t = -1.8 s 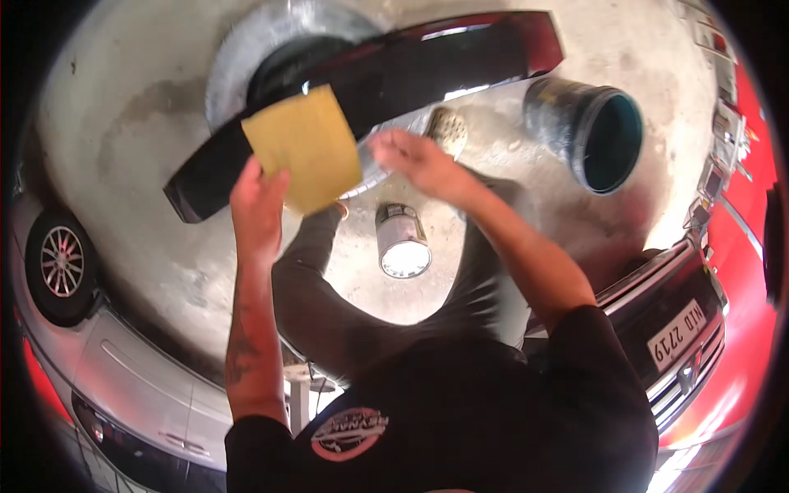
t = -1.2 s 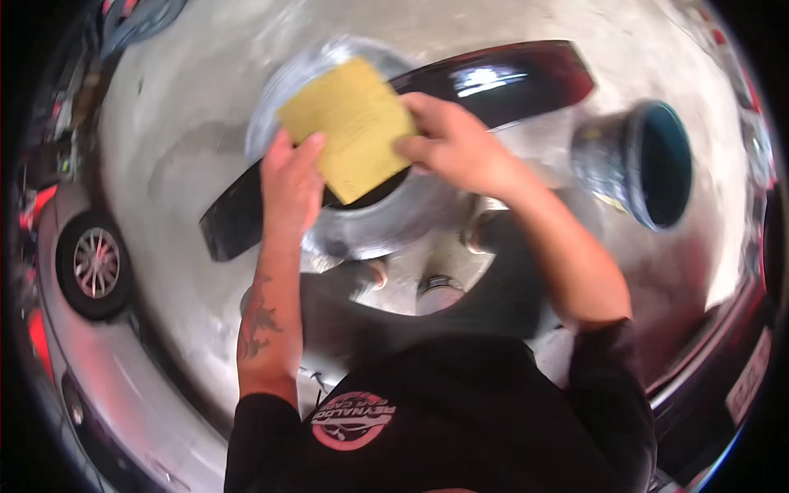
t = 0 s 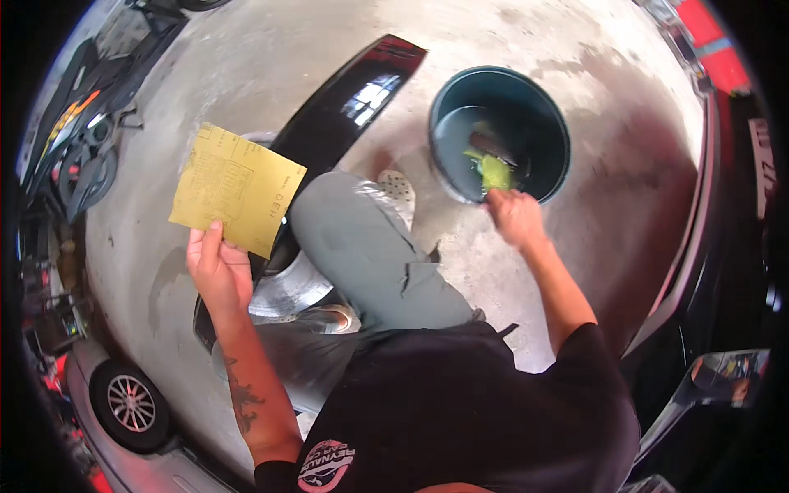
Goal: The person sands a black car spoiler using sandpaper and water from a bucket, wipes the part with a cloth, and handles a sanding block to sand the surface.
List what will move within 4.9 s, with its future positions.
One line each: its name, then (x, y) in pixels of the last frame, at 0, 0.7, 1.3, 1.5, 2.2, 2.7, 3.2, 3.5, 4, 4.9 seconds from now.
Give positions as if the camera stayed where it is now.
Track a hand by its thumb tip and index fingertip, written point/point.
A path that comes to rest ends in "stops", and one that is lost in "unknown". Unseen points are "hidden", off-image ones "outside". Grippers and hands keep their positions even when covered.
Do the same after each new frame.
yellow-backed sandpaper sheet: (237, 189) (454, 161) (456, 160) (466, 163) (491, 122) (493, 174) (520, 158) (410, 76) (338, 110) (342, 115)
teal water bucket: (498, 137) (500, 186) stops
dark sanding block: (489, 142) (485, 141) (479, 140) (478, 147) (474, 102) hidden hidden hidden hidden hidden
black car spoiler: (302, 150) (302, 150) (302, 150) (302, 150) (302, 150) (290, 192) (298, 186) (295, 176) (301, 181) (300, 181)
left hand: (213, 220)/(211, 194) (427, 169)/(432, 148) (455, 166)/(462, 149) (462, 158)/(470, 139) (473, 165)/(441, 97) (257, 246)/(270, 236) (254, 258)/(271, 246) (263, 255)/(231, 233) (274, 252)/(233, 231) (274, 252)/(232, 231)
right hand: (485, 203)/(495, 202) (485, 181)/(486, 168) (470, 162)/(486, 128) (473, 165)/(482, 134) (487, 155)/(501, 111) (476, 181)/(487, 164) (513, 164)/(518, 165) (404, 90)/(416, 70) (344, 128)/(339, 110) (345, 126)/(340, 110)

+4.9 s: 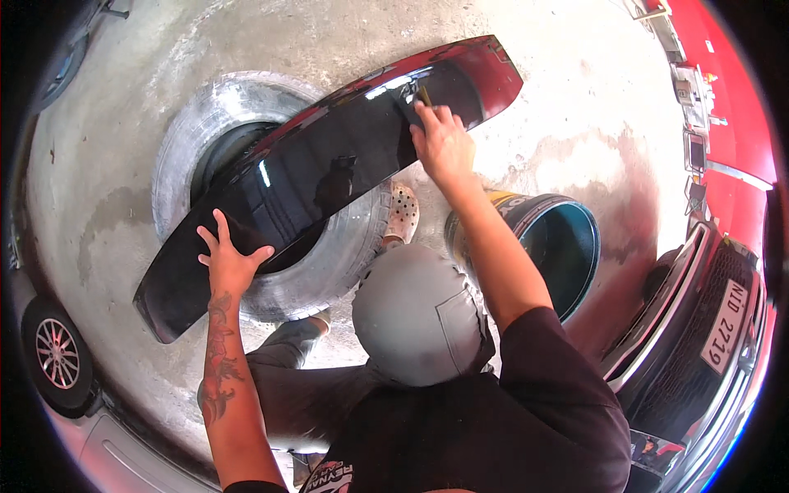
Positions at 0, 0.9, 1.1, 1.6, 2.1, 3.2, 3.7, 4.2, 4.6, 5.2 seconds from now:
yellow-backed sandpaper sheet: (419, 108) (426, 81) (419, 98) (424, 82) (418, 102) (406, 97) (414, 83) (417, 82) (428, 77) (411, 84)
right hand: (417, 124)/(420, 101) (418, 95)/(425, 81) (409, 106)/(412, 88) (418, 101)/(425, 83) (411, 111)/(415, 96) (405, 97)/(416, 84) (413, 92)/(421, 82) (414, 99)/(417, 85) (418, 90)/(429, 78) (415, 97)/(419, 80)

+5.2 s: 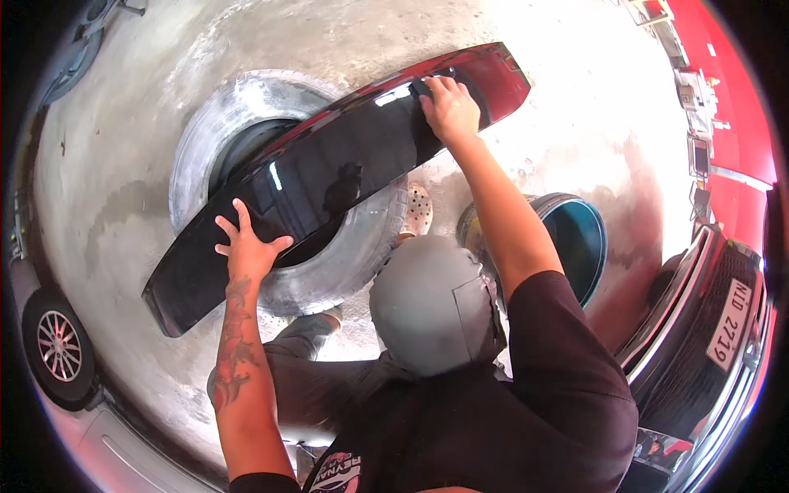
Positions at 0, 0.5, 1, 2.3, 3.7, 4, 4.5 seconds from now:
right hand: (431, 100)/(434, 84) (422, 102)/(420, 83) (428, 110)/(422, 90) (425, 102)/(420, 83) (429, 96)/(423, 78) (437, 97)/(432, 79) (425, 95)/(420, 77)

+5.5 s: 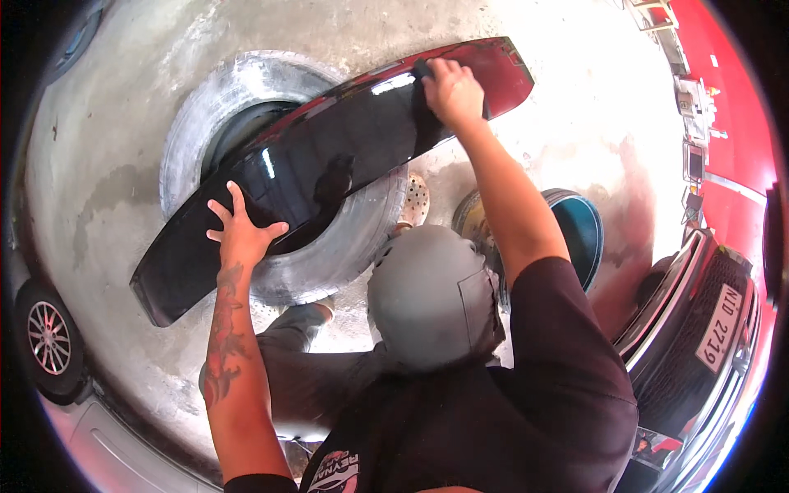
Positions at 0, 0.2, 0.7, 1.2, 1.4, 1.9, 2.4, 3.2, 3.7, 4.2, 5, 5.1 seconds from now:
yellow-backed sandpaper sheet: (428, 71) (416, 79) (439, 71) (438, 76) (432, 85) (436, 66) (416, 80) (446, 94) (448, 90) (447, 82) (452, 93) (443, 86)
right hand: (425, 78)/(432, 63) (421, 85)/(423, 68) (436, 80)/(444, 68) (435, 87)/(444, 74) (429, 91)/(437, 81) (430, 80)/(439, 67) (419, 79)/(424, 62) (446, 100)/(445, 80) (444, 93)/(439, 71) (448, 89)/(441, 68) (451, 97)/(447, 77) (443, 94)/(438, 74)

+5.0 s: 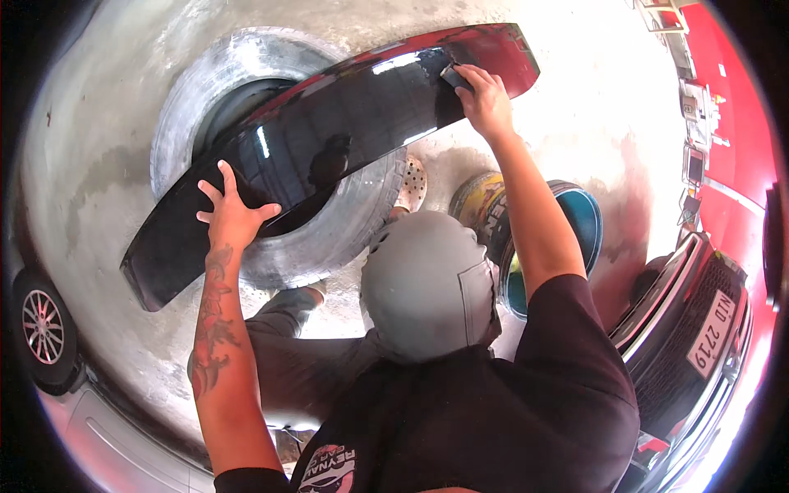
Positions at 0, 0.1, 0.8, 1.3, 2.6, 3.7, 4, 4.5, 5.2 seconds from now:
yellow-backed sandpaper sheet: (456, 76) (447, 69) (441, 71) (429, 70) (421, 62) (437, 87) (438, 63) (440, 69) (429, 58)
right hand: (455, 80)/(451, 59) (447, 77)/(443, 56) (439, 78)/(435, 57) (428, 70)/(428, 51) (422, 73)/(429, 55) (434, 86)/(439, 71) (441, 73)/(444, 58) (439, 77)/(436, 57) (433, 66)/(432, 48)

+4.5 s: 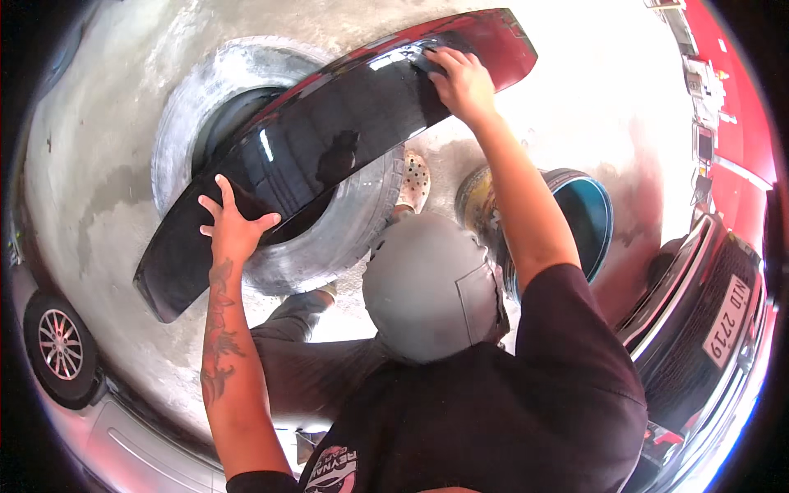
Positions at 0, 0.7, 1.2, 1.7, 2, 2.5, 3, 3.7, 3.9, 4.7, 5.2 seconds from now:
yellow-backed sandpaper sheet: (432, 62) (419, 51) (417, 47) (412, 52) (414, 48) (432, 33) (413, 57) (413, 53) (420, 44) (414, 44) (426, 49)
right hand: (431, 69)/(426, 50) (424, 59)/(421, 40) (427, 58)/(425, 39) (415, 57)/(420, 45) (418, 52)/(422, 36) (430, 41)/(437, 27) (418, 63)/(422, 50) (414, 58)/(417, 44) (420, 51)/(427, 37) (419, 48)/(422, 36) (430, 59)/(433, 41)

